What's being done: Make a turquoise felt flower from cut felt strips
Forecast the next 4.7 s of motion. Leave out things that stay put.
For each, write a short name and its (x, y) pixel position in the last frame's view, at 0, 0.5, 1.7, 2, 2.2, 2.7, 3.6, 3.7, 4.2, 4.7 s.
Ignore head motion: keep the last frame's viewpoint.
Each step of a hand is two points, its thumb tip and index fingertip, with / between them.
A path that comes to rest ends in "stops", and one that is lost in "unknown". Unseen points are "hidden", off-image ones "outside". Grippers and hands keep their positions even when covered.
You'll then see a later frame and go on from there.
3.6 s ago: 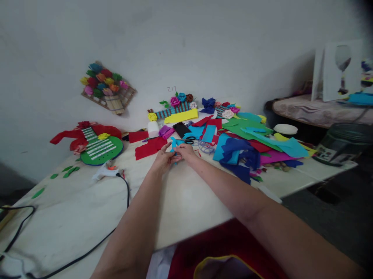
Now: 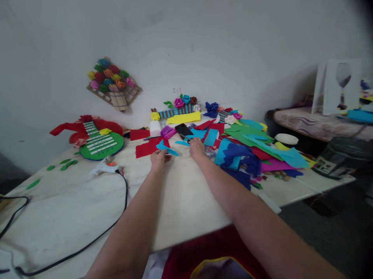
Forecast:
black-handled scissors: (189, 141) (177, 148) (176, 152) stops
narrow turquoise felt strip: (182, 143) (182, 143) (182, 143) (182, 143) (178, 145) (184, 145) (176, 141) (172, 140) (166, 147) (165, 148)
right hand: (193, 144)/(190, 143) (182, 149)/(181, 150) (186, 148)/(183, 145) (187, 148)/(184, 145) (184, 148)/(180, 145) (191, 145)/(191, 143) (185, 144)/(184, 143) (182, 143)/(181, 143) (175, 149)/(174, 149) (175, 151)/(174, 151)

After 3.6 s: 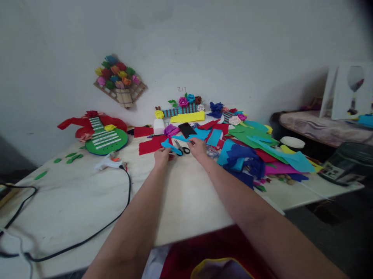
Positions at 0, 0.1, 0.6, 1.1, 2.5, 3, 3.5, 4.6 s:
narrow turquoise felt strip: (181, 139) (177, 138) (172, 144) (170, 145) hidden hidden hidden hidden
right hand: (188, 142)/(188, 142) (186, 142)/(185, 142) (179, 147)/(178, 147) (179, 150)/(177, 149) (179, 151)/(177, 151) (180, 148)/(178, 147) stops

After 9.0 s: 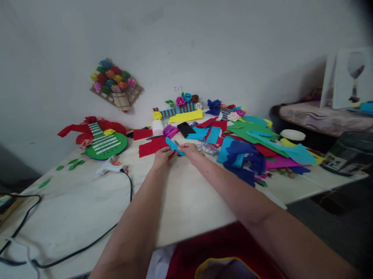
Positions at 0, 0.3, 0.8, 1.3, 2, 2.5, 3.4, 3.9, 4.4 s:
right hand: (177, 148)/(178, 148) (178, 147)/(178, 148) (177, 147)/(177, 147) (176, 147)/(178, 149) (174, 146)/(177, 150) (178, 146)/(179, 150) (178, 147)/(177, 150) (197, 143)/(196, 140) (198, 142)/(198, 141)

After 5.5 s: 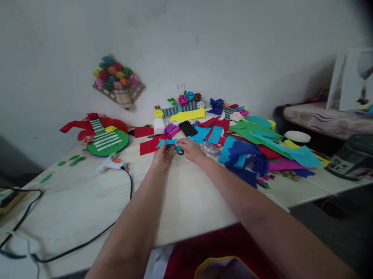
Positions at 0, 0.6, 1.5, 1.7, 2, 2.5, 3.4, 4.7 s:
turquoise felt flower bundle: (167, 143) (170, 144) (171, 142) (171, 143) (172, 144) (173, 145) (173, 147) (175, 147)
wide turquoise felt strip: (196, 139) (196, 139) (196, 139) (196, 139) (196, 139) (193, 137) (179, 133) (172, 145)
left hand: (165, 140)/(168, 142) (171, 145)/(172, 144) (172, 143)/(171, 144) (170, 143)/(171, 143) (171, 145)/(173, 144) (171, 146)/(172, 145) (173, 146)/(173, 148) (173, 148)/(175, 148)
right hand: (183, 148)/(175, 145) (180, 145)/(180, 141) (195, 136)/(192, 134) (202, 138)/(199, 135) (199, 142)/(196, 139) (198, 138)/(197, 138) (187, 138)/(186, 137) (180, 149)/(178, 149)

